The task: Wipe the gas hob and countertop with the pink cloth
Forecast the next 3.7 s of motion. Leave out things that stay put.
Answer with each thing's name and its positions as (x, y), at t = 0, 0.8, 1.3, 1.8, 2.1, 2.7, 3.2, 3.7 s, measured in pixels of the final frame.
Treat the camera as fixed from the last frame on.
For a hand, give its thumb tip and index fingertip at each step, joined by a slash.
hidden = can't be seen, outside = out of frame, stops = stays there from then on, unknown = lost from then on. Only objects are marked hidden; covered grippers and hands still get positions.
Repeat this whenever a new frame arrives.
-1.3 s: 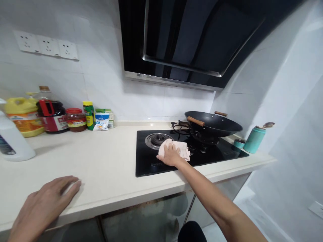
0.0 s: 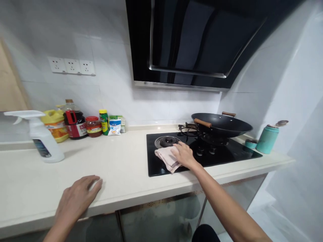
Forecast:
pink cloth: (168, 158) (185, 149) (153, 167) (171, 181) (182, 150) (149, 153) (142, 150) (143, 181)
right hand: (172, 152)/(172, 147) (175, 150)/(179, 144) (147, 172)/(144, 166) (173, 179)/(175, 183) (186, 147)/(184, 148) (142, 155)/(146, 150) (131, 153)/(137, 147) (136, 184)/(137, 179)

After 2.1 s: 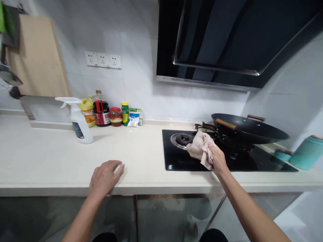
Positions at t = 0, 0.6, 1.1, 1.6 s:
pink cloth: (201, 148) (165, 147) (159, 143) (162, 172)
right hand: (207, 146)/(203, 147) (159, 147)/(162, 143) (149, 144)/(154, 140) (156, 173)/(156, 169)

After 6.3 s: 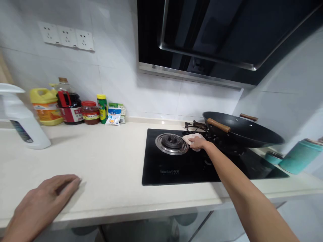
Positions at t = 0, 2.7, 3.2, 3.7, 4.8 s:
pink cloth: (194, 141) hidden (237, 185) (178, 189) (224, 187)

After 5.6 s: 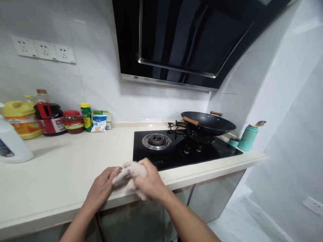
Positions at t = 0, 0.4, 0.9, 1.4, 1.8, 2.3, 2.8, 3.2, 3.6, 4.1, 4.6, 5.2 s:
pink cloth: (132, 175) (161, 163) (162, 156) (170, 147) (158, 169) (202, 163) (195, 164) (141, 174) (145, 176) (142, 168) (135, 150) (173, 170)
left hand: (120, 169)/(123, 171) (123, 171)/(125, 173) (125, 174)/(125, 173) (125, 175)/(125, 174) (125, 175)/(125, 174) (125, 175)/(125, 173) (126, 175)/(126, 172) (123, 173)/(122, 168) (140, 173)/(142, 164) (156, 167)/(152, 157) (146, 146)/(143, 143) (189, 170)/(189, 166)
right hand: (134, 180)/(136, 168) (177, 147)/(179, 138) (157, 153)/(159, 151) (162, 144)/(167, 142) (158, 171)/(156, 164) (206, 160)/(204, 152) (196, 163)/(198, 156) (136, 174)/(139, 163) (152, 160)/(148, 156) (176, 165)/(174, 163) (178, 162)/(175, 163) (188, 156)/(185, 157)

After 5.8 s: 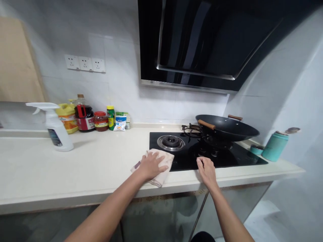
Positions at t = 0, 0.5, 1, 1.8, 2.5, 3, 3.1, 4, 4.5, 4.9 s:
pink cloth: (155, 166) (142, 166) (145, 163) (146, 141) (146, 136) (145, 162) (143, 168) (148, 137) (175, 133) (179, 135)
left hand: (168, 167)/(164, 157) (156, 168)/(155, 163) (156, 162)/(156, 155) (156, 140)/(154, 137) (156, 137)/(154, 133) (156, 162)/(157, 156) (155, 171)/(157, 162) (157, 136)/(157, 133) (182, 135)/(180, 134) (186, 135)/(185, 135)
right hand: (199, 160)/(196, 160) (196, 161)/(194, 161) (189, 164)/(188, 166) (150, 177)/(151, 167) (151, 171)/(153, 166) (170, 141)/(167, 148) (171, 141)/(168, 147) (150, 173)/(155, 171) (148, 173)/(151, 173) (151, 171)/(153, 173)

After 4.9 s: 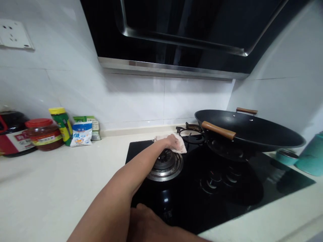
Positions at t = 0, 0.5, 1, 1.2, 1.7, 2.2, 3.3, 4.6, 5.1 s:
pink cloth: (173, 143) (139, 144) (124, 162) (114, 196) outside (113, 164) outside hidden outside
left hand: (183, 144)/(182, 143) (150, 143)/(144, 138) (136, 164)/(134, 156) (130, 206)/(129, 183) outside/(105, 239) (122, 166)/(125, 157) (4, 209)/(3, 199) unknown
right hand: outside outside (136, 202)/(145, 210) (142, 193)/(150, 201) (139, 204)/(149, 212) (130, 219)/(139, 228) (141, 210)/(147, 218) (205, 235)/(200, 209) (204, 232)/(200, 209)

